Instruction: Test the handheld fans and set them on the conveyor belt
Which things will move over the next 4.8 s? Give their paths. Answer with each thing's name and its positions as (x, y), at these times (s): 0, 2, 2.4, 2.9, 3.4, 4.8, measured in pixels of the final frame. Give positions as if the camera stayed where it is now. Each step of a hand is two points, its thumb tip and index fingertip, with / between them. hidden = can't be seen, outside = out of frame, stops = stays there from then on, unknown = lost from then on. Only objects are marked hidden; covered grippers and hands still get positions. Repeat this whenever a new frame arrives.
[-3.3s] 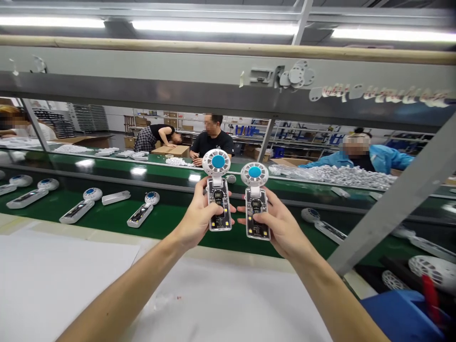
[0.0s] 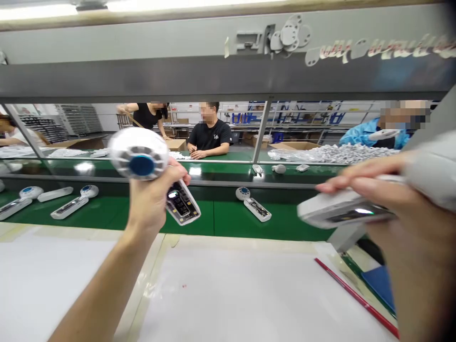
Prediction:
white handheld fan: (162, 182) (147, 210) stops
white handheld fan: (378, 195) (236, 215) stops
white handheld fan: (254, 204) (205, 194) (198, 171) (211, 178) stops
white handheld fan: hidden (290, 209) (282, 173) (261, 180) (258, 183) (262, 183)
left hand: (186, 168)/(179, 170) (212, 191)/(209, 190) (204, 183)/(197, 163) (219, 199)/(206, 162) (220, 200)/(209, 166) (225, 204)/(212, 167)
right hand: (330, 170)/(323, 172) (286, 208)/(293, 214) (287, 178)/(278, 173) (252, 196)/(255, 174) (251, 200)/(256, 165) (256, 201)/(256, 165)

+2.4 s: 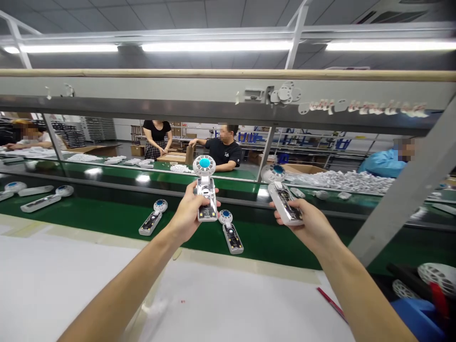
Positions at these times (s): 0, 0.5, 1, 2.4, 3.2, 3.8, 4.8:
white handheld fan: (206, 188) (215, 196) (216, 196) (216, 199) (192, 205) (191, 199) (188, 216)
white handheld fan: (282, 197) (246, 199) (249, 202) (253, 205) (284, 220) (316, 236) (245, 227)
left hand: (211, 200)/(205, 181) (224, 215)/(214, 181) (225, 216)/(217, 185) (229, 220)/(219, 187) (217, 206)/(208, 207) (203, 199)/(194, 195) (196, 217)/(188, 210)
right hand: (286, 202)/(279, 196) (253, 216)/(257, 196) (252, 219)/(258, 187) (256, 221)/(258, 188) unknown

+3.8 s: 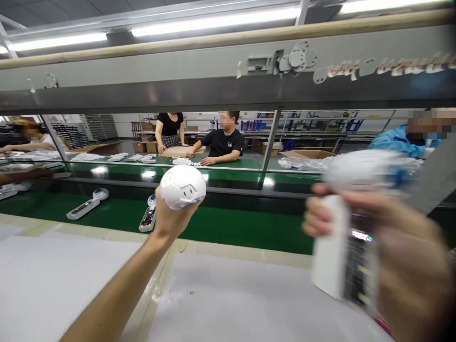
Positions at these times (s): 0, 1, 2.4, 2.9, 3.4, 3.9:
white handheld fan: (182, 190) (188, 209) (97, 207) stops
white handheld fan: (353, 228) (252, 219) (248, 223) (228, 221) stops
left hand: (205, 191)/(194, 187) (200, 210)/(192, 203) (211, 226)/(213, 218) (214, 226)/(218, 221) (228, 234)/(230, 226) (227, 233)/(229, 231)
right hand: (291, 191)/(285, 197) (258, 208)/(250, 214) (253, 232)/(256, 231) (248, 226)/(250, 229) (247, 229)/(248, 234) (246, 231)/(247, 236)

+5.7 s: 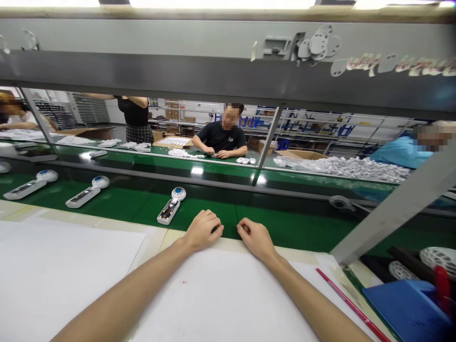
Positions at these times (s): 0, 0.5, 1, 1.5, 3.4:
white handheld fan: (352, 208) (352, 208) (352, 208) (352, 208) (273, 192)
right hand: (239, 226)/(240, 231) (239, 226)/(239, 232) (239, 227)/(239, 232) (239, 227)/(239, 232) (272, 189)/(269, 194)

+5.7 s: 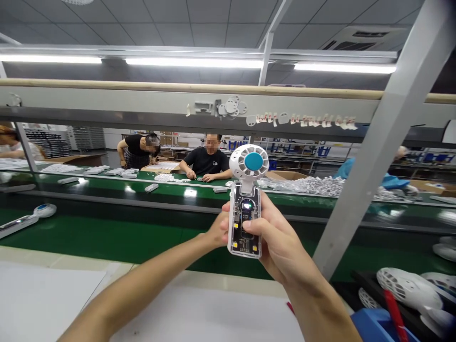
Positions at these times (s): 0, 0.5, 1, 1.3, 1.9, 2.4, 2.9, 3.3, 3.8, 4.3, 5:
white handheld fan: (247, 201) (248, 199) (237, 220) (227, 229) (205, 226) (184, 222) (197, 227) (205, 238) (122, 233) stops
white handheld fan: hidden (183, 238) (175, 229) (171, 237) (159, 225) (158, 217) (159, 221) stops
right hand: (240, 220)/(236, 190) (240, 220)/(239, 186) (232, 205)/(232, 200) (218, 213)/(215, 208) unknown

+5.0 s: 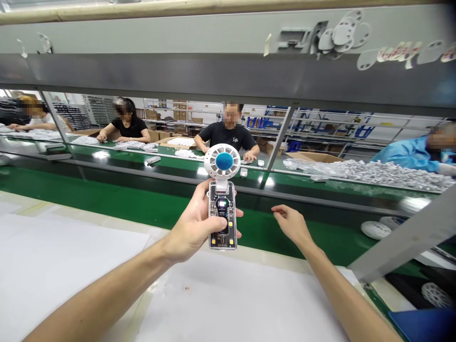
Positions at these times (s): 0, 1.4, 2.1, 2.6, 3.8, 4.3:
white handheld fan: (222, 197) (186, 212) (192, 203) (181, 197) stops
white handheld fan: (388, 237) (388, 237) (348, 230) (336, 231) (230, 223) (233, 218)
white handheld fan: hidden (380, 229) (380, 229) (380, 229) (304, 218) (291, 198)
left hand: (235, 219)/(223, 184) (214, 207)/(205, 199) (200, 207)/(189, 196) (196, 207)/(193, 198) (242, 227)/(234, 226) (234, 222)/(232, 210)
right hand: (277, 213)/(271, 211) (305, 212)/(300, 208) (320, 226)/(329, 222) (319, 235)/(324, 228) (302, 222)/(311, 225) (293, 201)/(284, 201)

